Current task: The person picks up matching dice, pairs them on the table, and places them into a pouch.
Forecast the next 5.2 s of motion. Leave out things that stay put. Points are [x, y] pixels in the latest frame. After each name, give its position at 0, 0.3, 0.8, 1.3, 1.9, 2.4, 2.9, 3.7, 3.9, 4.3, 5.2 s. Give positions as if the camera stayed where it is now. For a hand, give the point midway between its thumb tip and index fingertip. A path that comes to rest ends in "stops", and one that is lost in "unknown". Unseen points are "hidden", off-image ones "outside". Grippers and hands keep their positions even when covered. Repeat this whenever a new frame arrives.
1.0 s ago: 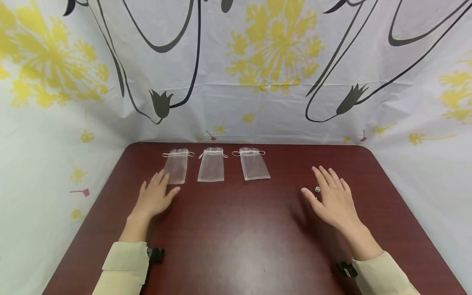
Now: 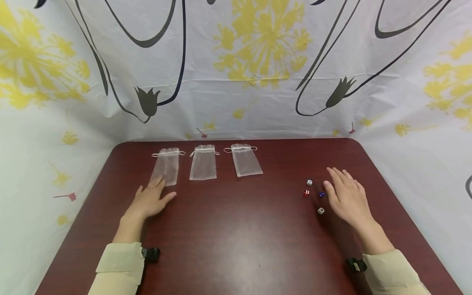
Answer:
blue die: [322, 194] [322, 194] [322, 194] [322, 194] [322, 194] [321, 194] [322, 194] [323, 194] [323, 192] [317, 190] [295, 187]
right hand: [331, 175] [332, 180] [332, 190] [327, 195] [326, 195] [327, 195] [327, 196] [328, 194] [328, 193] [321, 191] [298, 188]

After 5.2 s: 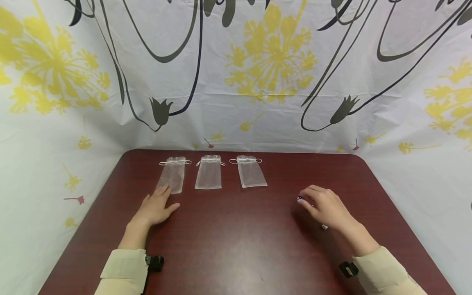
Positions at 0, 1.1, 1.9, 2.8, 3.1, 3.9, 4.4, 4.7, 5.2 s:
blue die: [299, 198] [240, 221] hidden [239, 229] stops
right hand: [303, 200] [244, 222] [243, 226] [272, 203] [281, 203] [316, 202] [344, 202] [354, 204] [351, 209]

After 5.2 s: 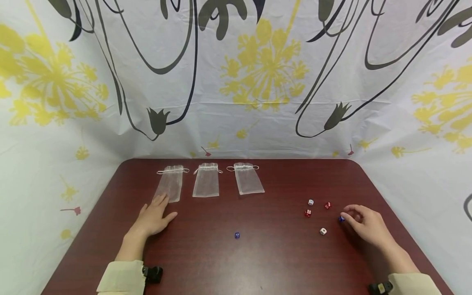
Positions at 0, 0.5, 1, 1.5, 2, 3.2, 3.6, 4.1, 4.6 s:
blue die: [342, 219] [342, 218] [343, 219] [348, 207] [334, 205] [275, 205] [263, 219] [257, 230] [258, 231]
right hand: [347, 213] [342, 218] [345, 221] [348, 210] [334, 208] [275, 209] [265, 220] [259, 233] [259, 234]

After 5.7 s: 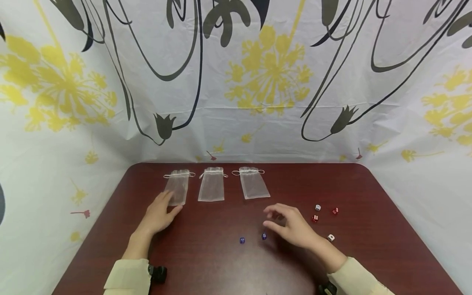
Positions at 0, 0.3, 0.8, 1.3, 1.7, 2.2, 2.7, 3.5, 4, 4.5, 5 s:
sheer white drawstring pouch: [176, 188] [176, 188] [176, 188] [177, 187] [177, 188] [188, 179] [203, 183] [230, 202] [234, 204] [233, 208] [234, 210]
left hand: [181, 198] [172, 187] [172, 178] [176, 184] [178, 180] [186, 170] [200, 174] [227, 191] [226, 189] [227, 190] [233, 195]
right hand: [268, 220] [269, 216] [267, 212] [268, 213] [269, 213] [266, 203] [265, 199] [254, 190] [254, 192] [252, 196] [246, 199]

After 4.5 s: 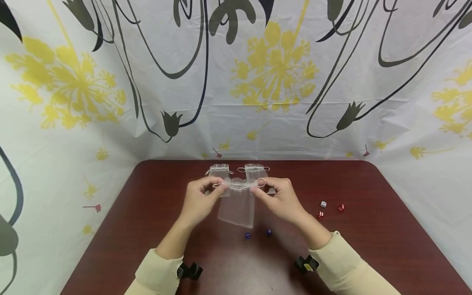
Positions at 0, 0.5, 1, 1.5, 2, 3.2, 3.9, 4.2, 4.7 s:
sheer white drawstring pouch: [238, 202] [239, 205] [239, 206] [231, 202] [223, 200] [224, 200] [224, 202] [226, 202] [230, 204]
blue die: [248, 235] [248, 235] [248, 235] [248, 235] [248, 235] [247, 234] [254, 213] [262, 195] [262, 187]
left hand: [232, 186] [238, 190] [232, 202] [224, 201] [215, 199] [216, 200] [217, 201] [218, 201] [224, 202]
right hand: [257, 192] [252, 194] [250, 198] [248, 203] [246, 215] [248, 238] [253, 215] [261, 199] [261, 191]

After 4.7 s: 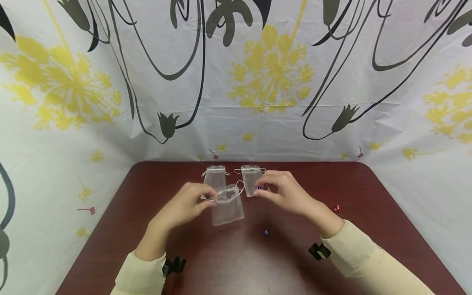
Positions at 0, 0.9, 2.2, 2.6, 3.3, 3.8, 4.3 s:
blue die: [259, 188] [228, 221] stops
blue die: [265, 233] [265, 233] [265, 233] [265, 233] [265, 233] [265, 232] [267, 209]
right hand: [258, 192] [240, 191] [269, 199] [266, 217] [266, 233] [267, 234] [269, 212]

